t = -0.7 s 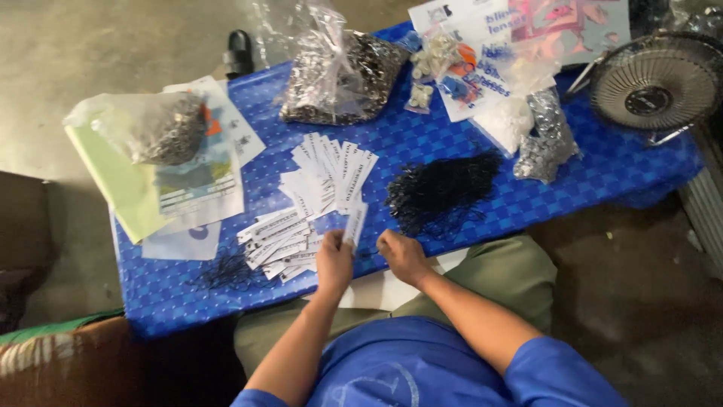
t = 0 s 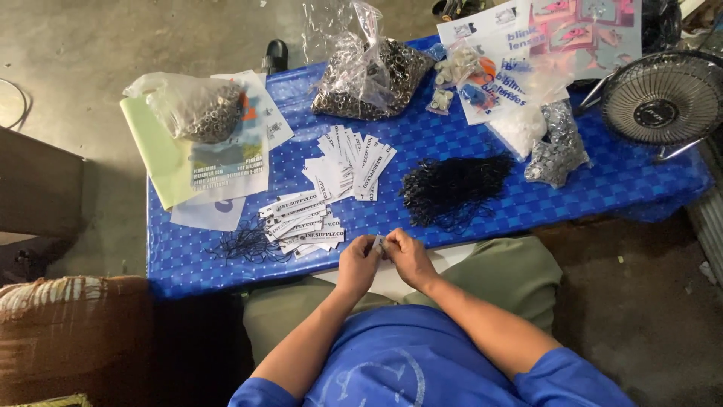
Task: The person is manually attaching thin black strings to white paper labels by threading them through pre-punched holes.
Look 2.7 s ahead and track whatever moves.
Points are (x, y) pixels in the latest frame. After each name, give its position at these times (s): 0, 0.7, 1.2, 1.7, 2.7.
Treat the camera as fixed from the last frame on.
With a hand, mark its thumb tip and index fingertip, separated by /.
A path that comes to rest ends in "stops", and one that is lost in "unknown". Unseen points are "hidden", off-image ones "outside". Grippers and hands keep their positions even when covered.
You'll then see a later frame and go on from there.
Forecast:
left hand: (379, 250)/(380, 242) (376, 248)/(384, 246) (376, 250)/(379, 252) stops

